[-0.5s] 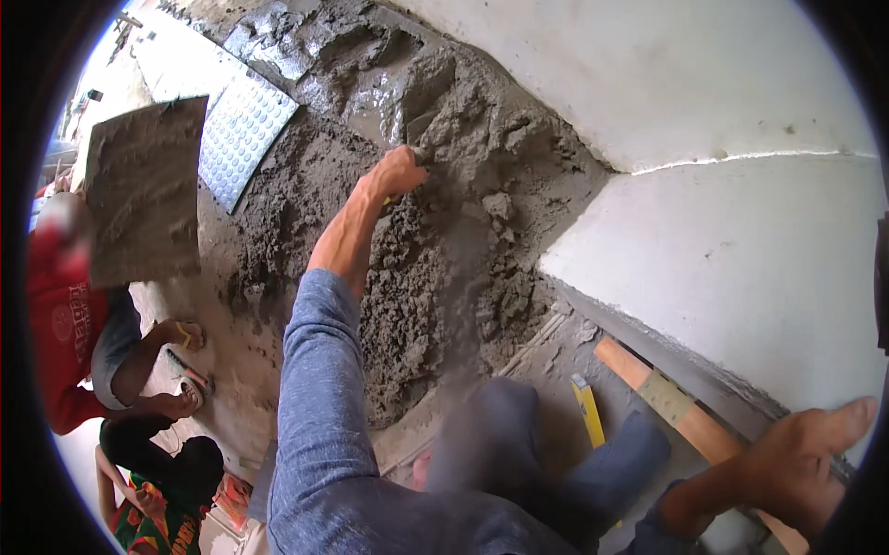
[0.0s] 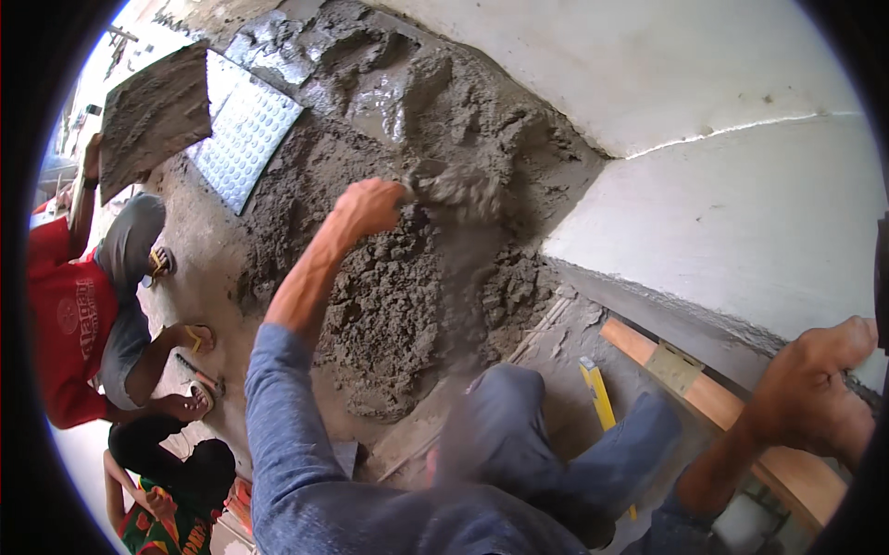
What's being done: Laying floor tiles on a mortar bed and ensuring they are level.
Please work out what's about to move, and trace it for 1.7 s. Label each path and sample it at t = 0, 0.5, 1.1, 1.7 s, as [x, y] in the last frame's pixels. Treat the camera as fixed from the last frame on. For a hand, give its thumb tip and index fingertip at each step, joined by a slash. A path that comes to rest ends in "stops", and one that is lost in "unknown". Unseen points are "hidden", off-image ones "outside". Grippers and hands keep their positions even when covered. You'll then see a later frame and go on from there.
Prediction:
metal masonry trowel: [442, 193] [456, 150] [469, 122] [487, 158]
left hand: [389, 204]/[397, 194] [428, 148]/[431, 144] [433, 141]/[436, 133] [434, 165]/[451, 166]

